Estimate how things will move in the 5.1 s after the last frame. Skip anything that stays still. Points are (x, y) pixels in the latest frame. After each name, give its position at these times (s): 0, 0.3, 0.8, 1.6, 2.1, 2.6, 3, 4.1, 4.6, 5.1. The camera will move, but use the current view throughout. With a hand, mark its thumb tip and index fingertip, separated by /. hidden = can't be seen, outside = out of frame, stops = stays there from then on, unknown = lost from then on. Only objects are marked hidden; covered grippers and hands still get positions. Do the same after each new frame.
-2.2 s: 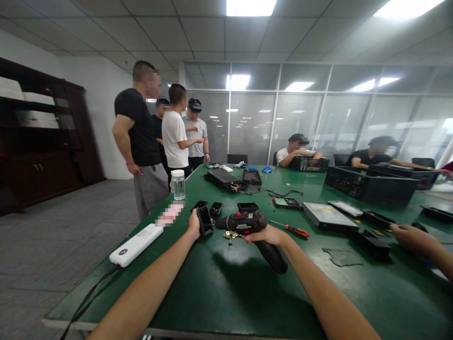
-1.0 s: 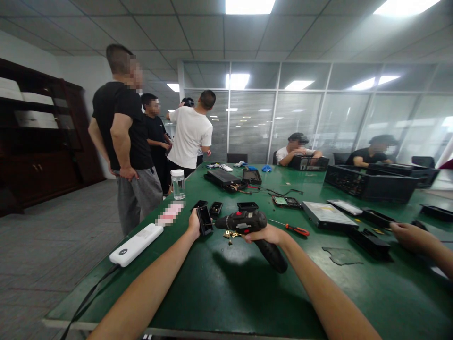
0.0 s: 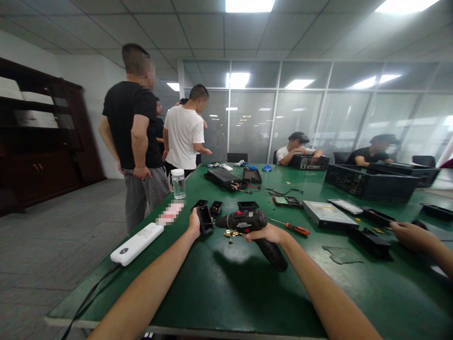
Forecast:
black and red cordless drill: (252, 222) (252, 222) (252, 222) (265, 220) (275, 217) (273, 220) (274, 219) (282, 213) (279, 233) (273, 251)
left hand: (198, 209)/(206, 211) (198, 208)/(206, 211) (199, 208)/(206, 210) (197, 205)/(206, 210) (203, 205)/(207, 211) (201, 205)/(209, 215) (208, 214)/(205, 219) (213, 239)/(216, 236) (220, 227)/(219, 224) (198, 222)/(197, 220)
right hand: (251, 239)/(248, 239) (251, 239)/(248, 240) (252, 238)/(248, 238) (264, 238)/(254, 232) (274, 234)/(262, 228) (274, 237)/(263, 231) (275, 236)/(265, 231) (280, 228)/(271, 222) (285, 244)/(274, 219) (291, 268)/(273, 232)

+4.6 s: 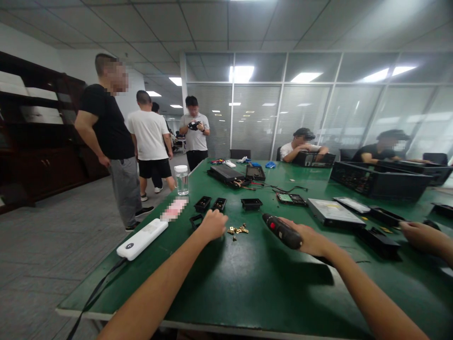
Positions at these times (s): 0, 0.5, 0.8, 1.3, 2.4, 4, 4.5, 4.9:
black and red cordless drill: (286, 234) (280, 252) (278, 249) (286, 249) stops
black plastic socket housing: (197, 222) (205, 228) (216, 214) (231, 216) (237, 214) (230, 212) (223, 213) (225, 213)
left hand: (224, 225)/(223, 223) (201, 220)/(200, 218) (210, 208)/(211, 206) (228, 211)/(229, 207) (231, 227)/(234, 216) (224, 212)/(229, 211) (212, 208)/(222, 207) (214, 210)/(225, 210)
right hand: (292, 245)/(280, 218) (298, 270)/(279, 232) (281, 245)/(267, 224) (235, 214)/(238, 213) (244, 211)/(245, 211) (237, 209)/(237, 205) (228, 219)/(227, 206) (222, 233)/(223, 219)

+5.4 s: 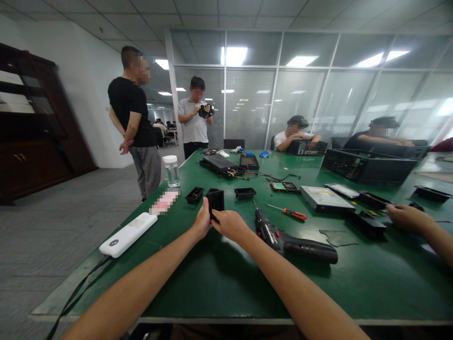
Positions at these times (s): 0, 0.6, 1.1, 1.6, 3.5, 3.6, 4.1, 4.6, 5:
black plastic socket housing: (216, 204) (213, 203) (207, 202) (210, 202) (194, 205) (194, 210) (212, 216) (238, 200) (238, 200)
left hand: (205, 201)/(216, 201) (202, 199)/(214, 200) (198, 196)/(215, 200) (201, 196)/(216, 200) (196, 200)/(199, 203) (196, 203)/(199, 206) (217, 206)/(219, 216) (214, 203)/(215, 196) (217, 204)/(218, 195)
right hand: (214, 222)/(215, 218) (213, 223)/(215, 207) (210, 228)/(209, 212) (210, 229)/(210, 214) (239, 215)/(240, 216) (237, 214)/(240, 215) (218, 216)/(218, 225) (234, 206)/(233, 204) (245, 199)/(245, 197)

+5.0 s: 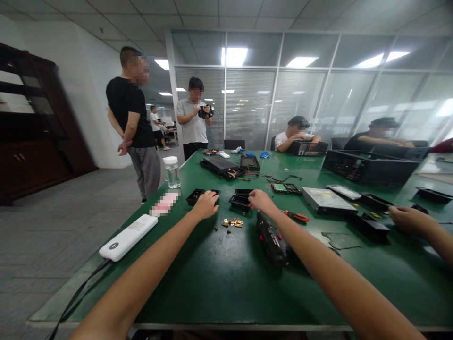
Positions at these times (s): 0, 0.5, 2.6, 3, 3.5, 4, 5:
black plastic socket housing: (214, 195) (213, 196) (209, 197) (209, 199) (209, 207) (205, 199) (198, 218)
left hand: (219, 207)/(220, 198) (213, 208)/(210, 207) (209, 210)/(213, 203) (213, 205)/(212, 198) (208, 210)/(206, 215) (202, 189)/(209, 192) (199, 210)/(206, 209)
right hand: (247, 202)/(247, 200) (248, 198)/(243, 195) (233, 198)/(234, 195) (237, 204)/(239, 200) (214, 206)/(222, 213) (214, 202)/(213, 199) (292, 256)/(279, 229)

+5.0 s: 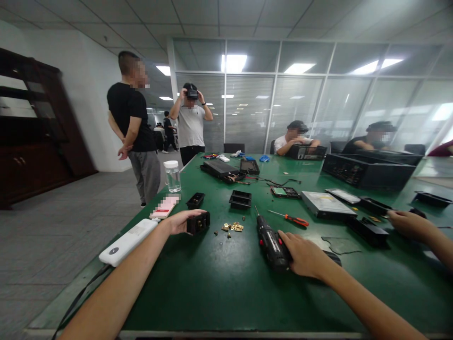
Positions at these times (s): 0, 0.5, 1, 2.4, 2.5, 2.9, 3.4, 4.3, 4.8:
black and red cordless drill: (276, 246) (278, 239) (277, 205) (258, 220) (257, 220) (258, 220) (259, 220) (258, 216) (259, 222)
black plastic socket housing: (199, 223) (198, 216) (198, 210) (195, 215) (195, 216) (195, 216) (196, 216) (200, 222) (198, 223)
left hand: (200, 214)/(206, 213) (191, 209)/(201, 213) (189, 216)/(196, 210) (186, 204)/(199, 205) (185, 204)/(197, 205) (186, 204)/(198, 204) (185, 204)/(194, 202) (194, 210)/(203, 209) (193, 212)/(205, 212)
right hand: (292, 261)/(279, 233) (284, 250)/(280, 233) (268, 220)/(257, 212) (255, 237)/(247, 234) (255, 236)/(246, 233) (255, 238)/(247, 235) (257, 239)/(248, 236) (260, 234)/(250, 231) (261, 240)/(252, 238)

